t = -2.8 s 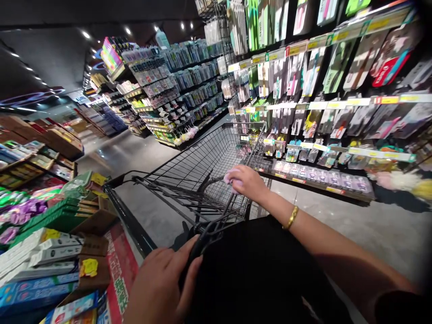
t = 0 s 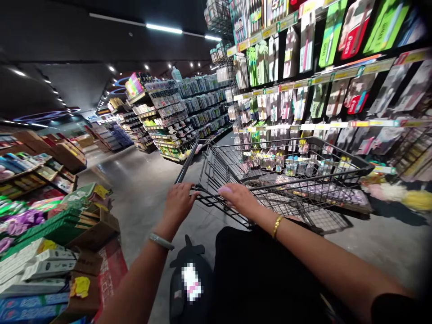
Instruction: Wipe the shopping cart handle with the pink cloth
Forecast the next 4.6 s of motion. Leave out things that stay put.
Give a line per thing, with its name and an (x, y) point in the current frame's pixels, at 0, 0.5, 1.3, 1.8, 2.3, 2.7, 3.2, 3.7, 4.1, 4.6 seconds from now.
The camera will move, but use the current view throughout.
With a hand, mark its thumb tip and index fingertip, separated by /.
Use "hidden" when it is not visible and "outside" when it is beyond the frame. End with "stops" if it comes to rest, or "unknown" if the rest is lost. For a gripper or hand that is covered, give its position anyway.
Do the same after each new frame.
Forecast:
pink cloth: (225, 191) (237, 187) (255, 182) (256, 180) (245, 178) (244, 190) (238, 194) (236, 194) (236, 185) (242, 185)
black wire shopping cart: (267, 182) (267, 179) (265, 174) (264, 171) (265, 174) (266, 174) (266, 175) (264, 174) (259, 171) (266, 170)
left hand: (198, 191)/(194, 186) (232, 181)/(225, 187) (232, 176)/(229, 190) (230, 172)/(227, 185) (231, 175)/(229, 186) (231, 177)/(229, 185) (231, 178)/(230, 185) (232, 172)/(231, 178) (244, 192)/(237, 178) (243, 191)/(246, 181)
right hand: (230, 201)/(221, 193) (239, 198)/(232, 188) (255, 185)/(253, 178) (255, 181)/(255, 174) (248, 186)/(243, 181) (245, 199)/(239, 201) (239, 204)/(234, 206) (237, 197)/(233, 195) (243, 171)/(236, 176) (252, 176)/(259, 181)

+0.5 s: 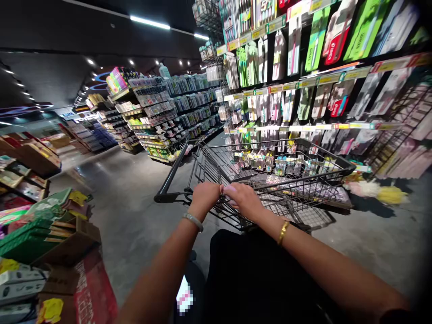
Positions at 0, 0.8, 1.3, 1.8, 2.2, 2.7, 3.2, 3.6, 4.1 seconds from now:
pink cloth: (229, 191) (247, 185) (248, 182) (238, 181) (236, 193) (230, 198) (229, 198) (229, 189) (234, 188)
black wire shopping cart: (260, 182) (257, 177) (256, 174) (257, 177) (258, 176) (258, 177) (256, 177) (252, 174) (258, 173)
left hand: (224, 185)/(217, 191) (224, 179)/(221, 193) (222, 175)/(219, 188) (223, 178)/(221, 189) (223, 180)/(221, 189) (222, 181)/(222, 188) (224, 175)/(223, 181) (236, 196)/(229, 182) (236, 195)/(238, 184)
right hand: (231, 202)/(224, 192) (248, 188)/(245, 181) (247, 183)/(247, 177) (241, 189)/(235, 184) (237, 202)/(231, 205) (232, 208)/(226, 210) (229, 201)/(226, 199) (236, 175)/(228, 180) (245, 179)/(251, 183)

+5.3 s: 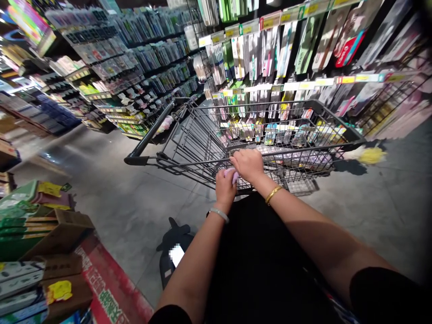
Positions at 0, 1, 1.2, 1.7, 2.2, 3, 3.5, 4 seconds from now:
pink cloth: (232, 176) (203, 165) (195, 165) (187, 167) (209, 171) (224, 171) (231, 169) (237, 161)
left hand: (232, 180)/(235, 171) (204, 172)/(203, 161) (199, 171)/(195, 161) (191, 170)/(183, 163) (211, 175)/(210, 167) (226, 171)/(224, 165) (232, 174)/(234, 166) (233, 166)/(235, 156)
right hand: (231, 157)/(237, 159) (231, 158)/(237, 160) (231, 158)/(237, 160) (231, 157)/(237, 161) (231, 157)/(237, 160) (231, 157)/(237, 160) (232, 156)/(237, 160) (266, 146)/(273, 154)

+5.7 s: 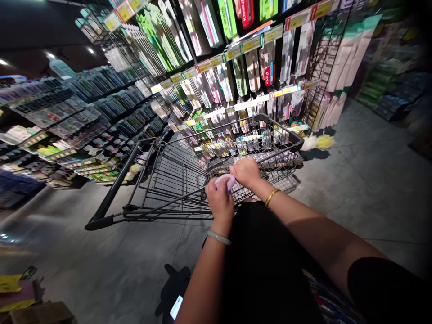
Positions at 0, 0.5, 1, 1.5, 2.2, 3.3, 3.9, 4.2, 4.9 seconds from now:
pink cloth: (227, 182) (216, 179) (204, 181) (204, 184) (184, 194) (175, 198) (179, 196) (175, 197) (205, 183)
left hand: (226, 191)/(228, 179) (217, 191)/(217, 179) (206, 191)/(204, 180) (204, 188)/(204, 179) (186, 198)/(183, 189) (174, 201)/(172, 195) (181, 194)/(179, 194) (176, 194)/(173, 196) (202, 186)/(199, 188)
right hand: (231, 167)/(236, 171) (231, 167)/(236, 172) (231, 167)/(236, 172) (231, 168)/(236, 172) (231, 167)/(236, 172) (230, 168)/(236, 172) (230, 169)/(236, 173) (226, 171)/(233, 175) (216, 175)/(224, 178)

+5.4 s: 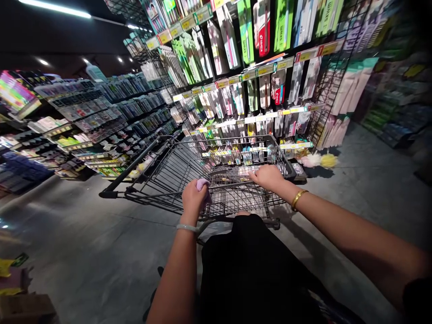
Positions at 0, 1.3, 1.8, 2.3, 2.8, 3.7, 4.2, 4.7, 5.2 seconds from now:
pink cloth: (202, 185) (220, 180) (237, 181) (225, 200) (230, 196) (241, 204) (235, 198) (234, 202) (232, 201)
black wire shopping cart: (208, 176) (198, 176) (202, 176) stops
left hand: (204, 185)/(201, 188) (221, 182)/(217, 182) (238, 184)/(235, 180) (225, 202)/(225, 200) (232, 199)/(229, 195) (238, 196)/(236, 197) (227, 189)/(228, 190) (229, 195)/(229, 195) (232, 193)/(225, 194)
right hand: (249, 173)/(260, 179) (238, 174)/(247, 179) (240, 174)/(246, 179) (236, 175)/(242, 180) stops

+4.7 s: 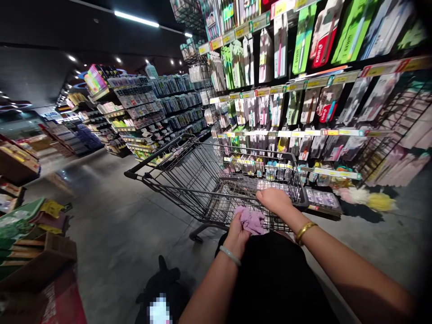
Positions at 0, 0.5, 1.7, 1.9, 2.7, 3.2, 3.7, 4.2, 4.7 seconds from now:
pink cloth: (250, 220) (250, 219) (251, 205) (250, 204) (256, 199) (270, 204) (251, 203) (255, 206) (265, 216)
black wire shopping cart: (223, 183) (222, 183) (220, 183) (220, 183) (219, 186) (218, 187) (211, 185) (204, 183) (205, 182)
left hand: (246, 211)/(247, 210) (251, 210)/(243, 209) (254, 208)/(249, 200) (251, 205)/(245, 196) (243, 191)/(262, 191) (247, 181)/(241, 189) unknown
right hand: (260, 192)/(264, 201) (260, 192)/(264, 200) (259, 190)/(263, 200) (257, 191)/(262, 201) (254, 213)/(255, 193) (288, 211)/(270, 198) (265, 208)/(250, 197) (270, 211)/(256, 198) (274, 222)/(264, 214)

